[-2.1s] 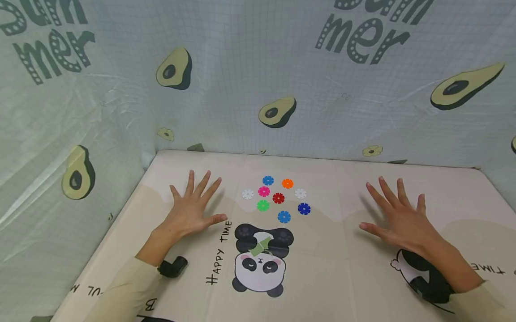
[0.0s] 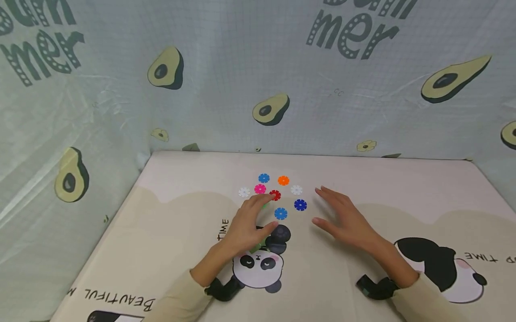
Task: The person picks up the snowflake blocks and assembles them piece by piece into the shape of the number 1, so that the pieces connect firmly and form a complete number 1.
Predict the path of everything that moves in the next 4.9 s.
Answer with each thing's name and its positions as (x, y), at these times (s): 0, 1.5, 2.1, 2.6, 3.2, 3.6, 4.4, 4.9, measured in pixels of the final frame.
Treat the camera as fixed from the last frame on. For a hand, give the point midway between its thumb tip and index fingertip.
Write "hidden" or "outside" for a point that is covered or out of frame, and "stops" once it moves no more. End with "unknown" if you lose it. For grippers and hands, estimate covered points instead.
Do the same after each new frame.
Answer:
right hand: (312, 206) (295, 206) (295, 207) (296, 210) (296, 208) (296, 208) stops

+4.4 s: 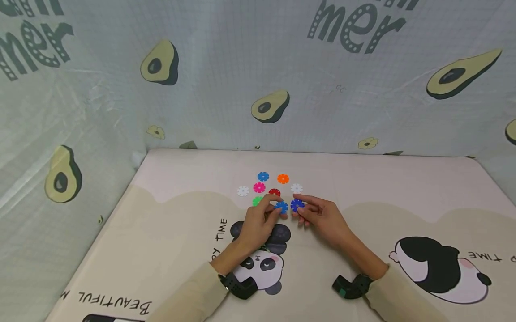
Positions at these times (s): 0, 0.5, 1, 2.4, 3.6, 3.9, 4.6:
light blue snowflake block: (281, 207) (283, 208) (284, 209) (287, 218) (288, 220) (288, 219) (268, 222)
dark blue snowflake block: (298, 206) (295, 207) (294, 209) (295, 217) (295, 219) (294, 218) (277, 220)
left hand: (279, 205) (280, 206) (279, 209) (281, 219) (283, 220) (281, 218) (268, 223)
right hand: (293, 203) (292, 206) (292, 208) (292, 216) (292, 218) (291, 217) (277, 218)

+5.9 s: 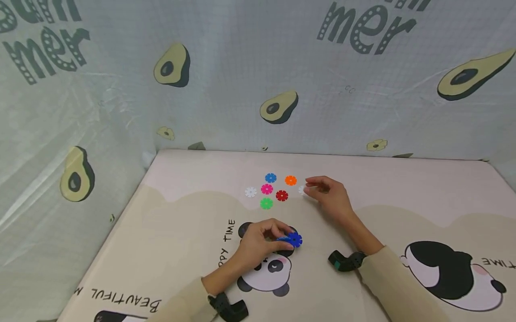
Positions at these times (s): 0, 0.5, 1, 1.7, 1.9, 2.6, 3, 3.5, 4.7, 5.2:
white snowflake block: (303, 191) (304, 190) (306, 191) (307, 191) (308, 190) (310, 199) (308, 212) (305, 226) (302, 235) (301, 236)
right hand: (302, 186) (298, 190) (299, 190) (299, 190) (300, 189) (306, 197) (304, 210) (301, 223) (298, 234) (297, 237)

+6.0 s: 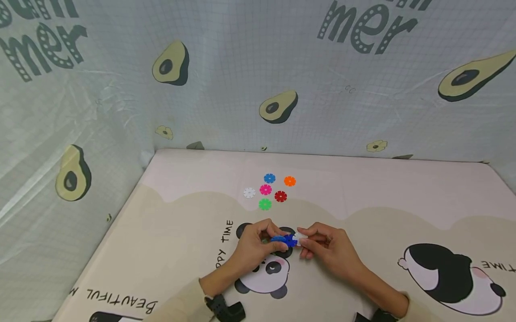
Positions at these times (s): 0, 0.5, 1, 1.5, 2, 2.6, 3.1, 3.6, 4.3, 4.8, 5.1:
dark blue snowflake block: (290, 241) (289, 238) (290, 237) (289, 240) (288, 237) (289, 237) (286, 238) (283, 236) stops
white snowflake block: (299, 238) (299, 236) (298, 234) (297, 236) (296, 233) (297, 233) (293, 232) (291, 229) stops
red snowflake block: (281, 196) (281, 196) (281, 196) (281, 196) (281, 196) (281, 196) (281, 196) (278, 196) (283, 197) (298, 206) (302, 215)
left hand: (279, 244) (280, 240) (285, 235) (287, 238) (288, 235) (290, 234) (288, 234) (287, 231) stops
right hand: (296, 238) (295, 235) (298, 231) (297, 233) (298, 231) (291, 199) (278, 194) (276, 195) (279, 196) (294, 206) (298, 214)

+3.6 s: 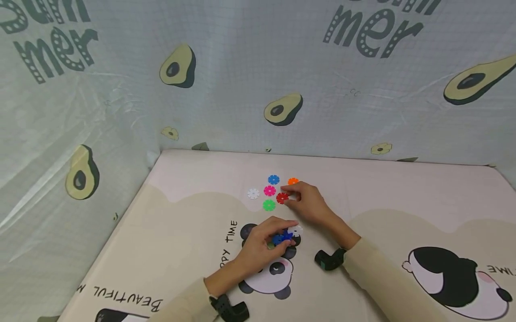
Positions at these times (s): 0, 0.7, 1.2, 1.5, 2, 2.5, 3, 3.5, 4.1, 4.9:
red snowflake block: (282, 198) (287, 198) (302, 208) (306, 217) (307, 223) (307, 226) (308, 228) stops
right hand: (280, 196) (283, 198) (298, 207) (302, 216) (304, 222) (303, 224) (304, 226) (303, 228) stops

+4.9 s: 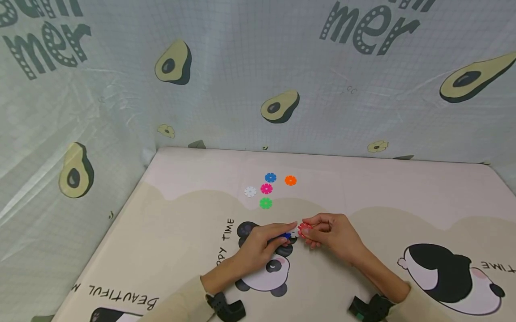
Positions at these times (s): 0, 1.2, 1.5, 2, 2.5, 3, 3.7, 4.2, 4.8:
dark blue snowflake block: (285, 236) (283, 233) (279, 230) (277, 230) (275, 229) (275, 230) (273, 228) stops
white snowflake block: (293, 233) (293, 231) (290, 230) (287, 231) (286, 231) (286, 230) (283, 229) (283, 226) (283, 224)
red snowflake block: (304, 230) (302, 229) (300, 229) (298, 230) (296, 230) (296, 229) (294, 230) (293, 226) (292, 225)
left hand: (289, 232) (288, 232) (287, 229) (286, 230) (285, 229) (283, 228) (282, 229) stops
right hand: (299, 229) (297, 227) (296, 226) (294, 227) (294, 229) (294, 229) (293, 230) (296, 214) (293, 180)

